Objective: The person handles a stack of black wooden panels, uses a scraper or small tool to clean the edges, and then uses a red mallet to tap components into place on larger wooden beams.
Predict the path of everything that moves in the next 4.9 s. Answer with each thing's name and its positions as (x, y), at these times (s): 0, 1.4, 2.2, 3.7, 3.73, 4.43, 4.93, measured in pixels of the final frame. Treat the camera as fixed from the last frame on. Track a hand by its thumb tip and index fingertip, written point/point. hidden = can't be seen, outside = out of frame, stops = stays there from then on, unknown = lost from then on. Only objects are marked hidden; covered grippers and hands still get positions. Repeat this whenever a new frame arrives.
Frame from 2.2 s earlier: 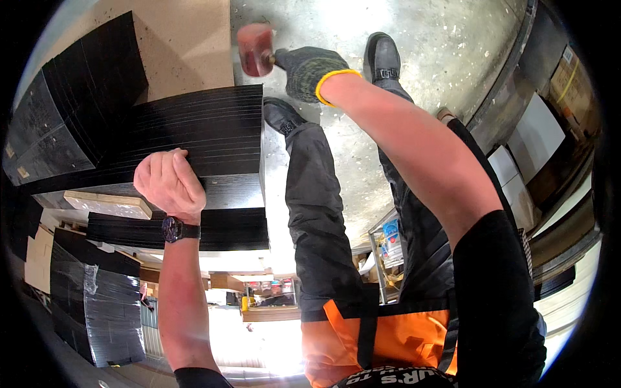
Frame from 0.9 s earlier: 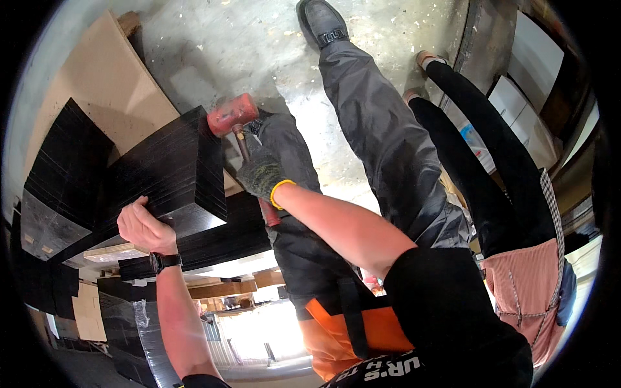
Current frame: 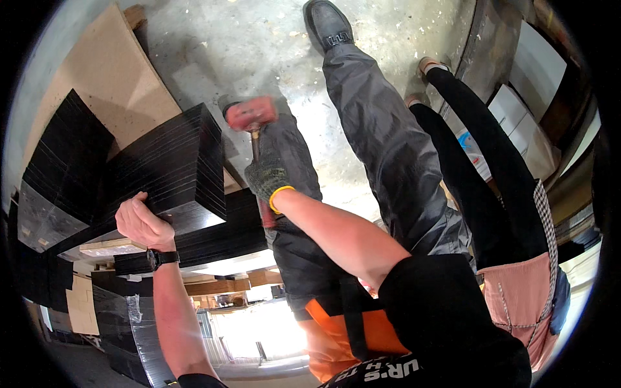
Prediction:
red mallet: (255, 138) (184, 86) (194, 99) (194, 93) (195, 99) (235, 85) (247, 133)
right hand: (246, 164)/(257, 136) (218, 103)/(205, 82) (226, 101)/(221, 95) (229, 107)/(213, 89) (228, 110)/(214, 92) (238, 117)/(237, 84) (241, 169)/(254, 131)

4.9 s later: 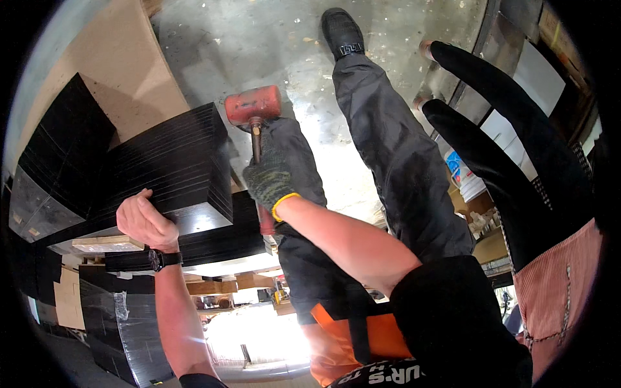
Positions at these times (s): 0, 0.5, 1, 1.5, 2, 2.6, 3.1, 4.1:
red mallet: (256, 134) (257, 139) (254, 143) (264, 156) (257, 181) (260, 172) (229, 124) (195, 132)
right hand: (248, 170)/(262, 132) (253, 168)/(258, 147) (248, 168)/(255, 156) (259, 194)/(263, 173) (252, 223)/(260, 208) (249, 205)/(255, 200) (260, 159)/(245, 116) (240, 145)/(219, 126)

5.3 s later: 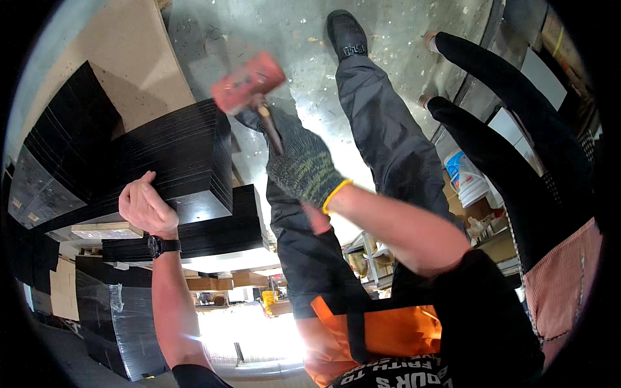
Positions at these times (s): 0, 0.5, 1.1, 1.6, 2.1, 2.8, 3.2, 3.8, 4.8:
red mallet: (265, 116) (263, 152) (263, 157) (227, 89) (209, 101) (212, 90) (211, 81) (214, 81) (217, 79)
right hand: (266, 154)/(269, 118) (248, 189)/(260, 156) (250, 190)/(257, 177) (261, 119)/(247, 87) (243, 109)/(229, 96) (245, 93)/(235, 84) (235, 88)/(231, 81) (254, 100)/(233, 80) (243, 105)/(235, 83)

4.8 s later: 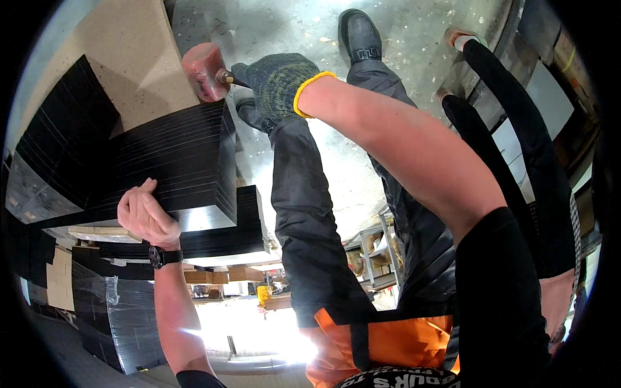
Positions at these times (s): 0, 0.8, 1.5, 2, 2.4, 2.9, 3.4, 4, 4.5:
red mallet: (224, 77) (225, 73) (322, 57) (312, 56) (279, 131) (257, 151) (267, 143) (225, 83) (220, 87)
right hand: (252, 107)/(243, 82) (255, 103)/(243, 77) (334, 89)/(337, 75) (302, 84)/(306, 83) (258, 178)/(265, 171) (249, 182)/(257, 170) (251, 167)/(260, 161) (266, 113)/(272, 85) (261, 108)/(267, 95)

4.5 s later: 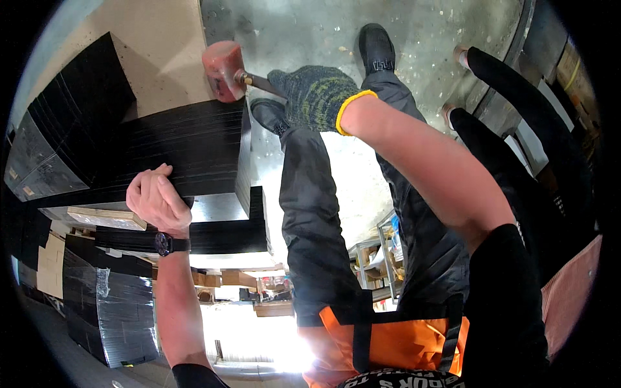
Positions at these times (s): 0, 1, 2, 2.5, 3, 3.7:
red mallet: (247, 80) (36, 202) (36, 183) stops
small metal scraper blade: hidden (166, 202) (166, 202) (212, 149) (266, 101) hidden
left hand: (163, 178)/(171, 169) (197, 161)/(197, 165) (142, 206)/(139, 187) (183, 209)/(167, 200) (180, 189)/(171, 170) (161, 212)/(156, 191)
right hand: (283, 106)/(288, 94) (87, 181)/(62, 157) (220, 192)/(206, 170) (186, 165)/(168, 150) (276, 119)/(270, 97) (245, 109)/(237, 90)

